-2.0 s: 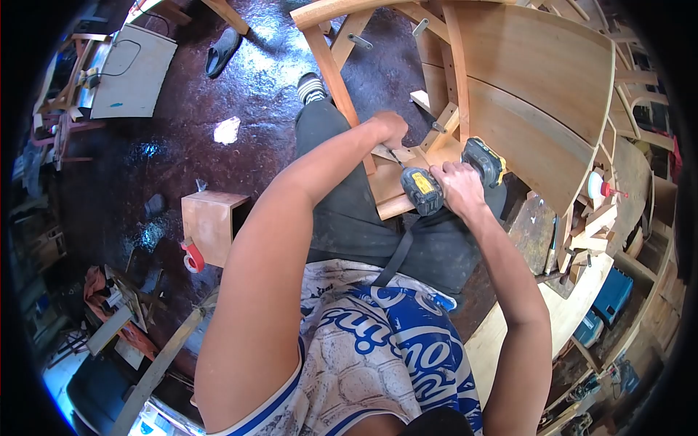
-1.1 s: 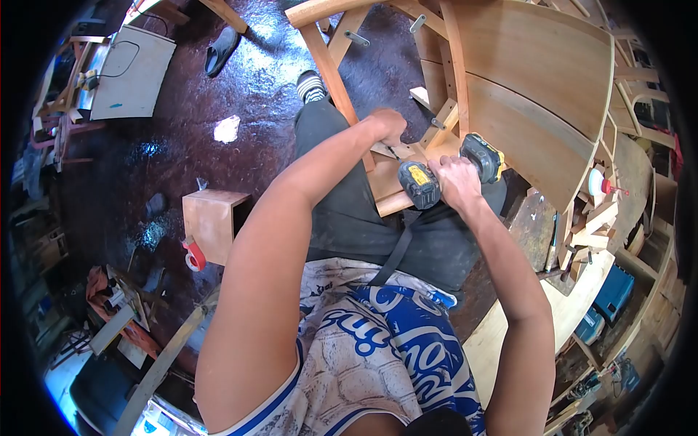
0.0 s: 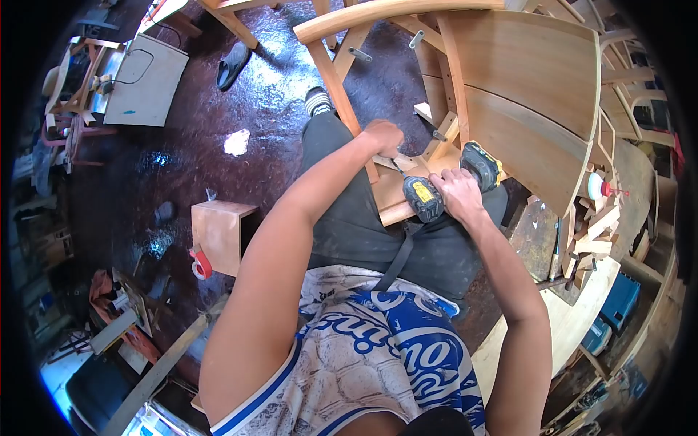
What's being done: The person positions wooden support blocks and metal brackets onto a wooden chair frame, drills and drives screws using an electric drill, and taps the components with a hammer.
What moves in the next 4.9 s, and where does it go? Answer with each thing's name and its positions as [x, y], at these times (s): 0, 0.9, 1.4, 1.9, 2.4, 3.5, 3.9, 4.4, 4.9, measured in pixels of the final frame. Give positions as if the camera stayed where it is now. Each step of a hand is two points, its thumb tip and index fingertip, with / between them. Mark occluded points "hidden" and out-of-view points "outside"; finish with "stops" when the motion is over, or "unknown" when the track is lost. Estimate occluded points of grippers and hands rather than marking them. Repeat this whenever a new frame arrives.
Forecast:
black and yellow cordless drill: [440, 191] [439, 190] [437, 188] [435, 187] [435, 184] [494, 229] [505, 270] [463, 202] [431, 194]
left hand: [389, 151]/[394, 147] [389, 152]/[399, 145] [389, 151]/[398, 147] [391, 152]/[397, 148] [390, 154]/[395, 151] [392, 148]/[395, 149] [393, 146]/[393, 148] [401, 135]/[402, 135] [400, 172]/[418, 182]
right hand: [442, 189]/[437, 180] [440, 190]/[435, 179] [439, 187]/[436, 179] [438, 185]/[437, 180] [435, 177]/[435, 175] [490, 234]/[492, 213] [499, 268]/[506, 254] [468, 206]/[462, 186] [439, 196]/[432, 179]

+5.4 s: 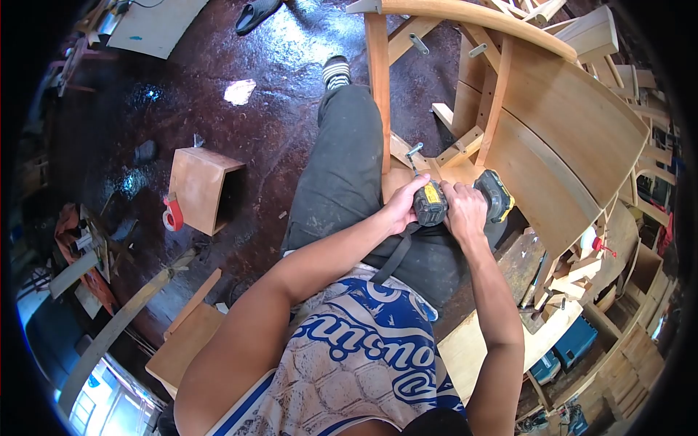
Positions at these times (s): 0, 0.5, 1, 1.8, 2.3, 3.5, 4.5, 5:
black and yellow cordless drill: [443, 202] [442, 202] [444, 203] [458, 222] [498, 319] [496, 332] [496, 329] [508, 333]
left hand: [425, 174]/[433, 185] [427, 180]/[434, 191] [428, 179]/[435, 189] [407, 186]/[413, 197] [423, 150]/[414, 148] [415, 148]/[414, 148] [421, 146]/[416, 145] [428, 137]/[428, 135]
right hand: [448, 206]/[446, 186] [448, 203]/[444, 190] [448, 201]/[446, 194] [462, 225]/[459, 205] [485, 313]/[494, 309] [483, 325]/[498, 321] [485, 322]/[496, 320] [498, 321]/[509, 321]

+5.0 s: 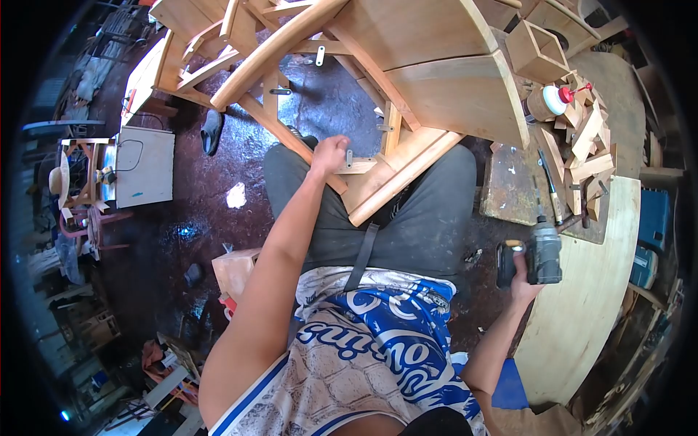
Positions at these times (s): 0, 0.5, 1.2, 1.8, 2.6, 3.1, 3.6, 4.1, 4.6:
black and yellow cordless drill: [539, 258] [563, 223] [568, 217] stops
left hand: [344, 142]/[347, 141] [341, 159]/[349, 148] [338, 161]/[345, 148] [359, 149]/[365, 132] [333, 119]/[327, 90] [331, 91]/[317, 69] [350, 157]/[352, 147] [349, 160]/[349, 150] [345, 170]/[343, 163]
right hand: [517, 252]/[533, 245] [551, 210]/[561, 213] [558, 205]/[556, 211] stops

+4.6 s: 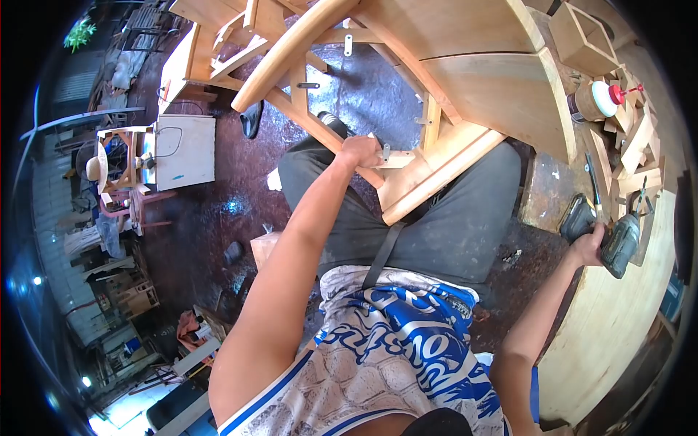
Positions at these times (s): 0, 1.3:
left hand: [379, 163]/[378, 154] [364, 160]/[362, 154]

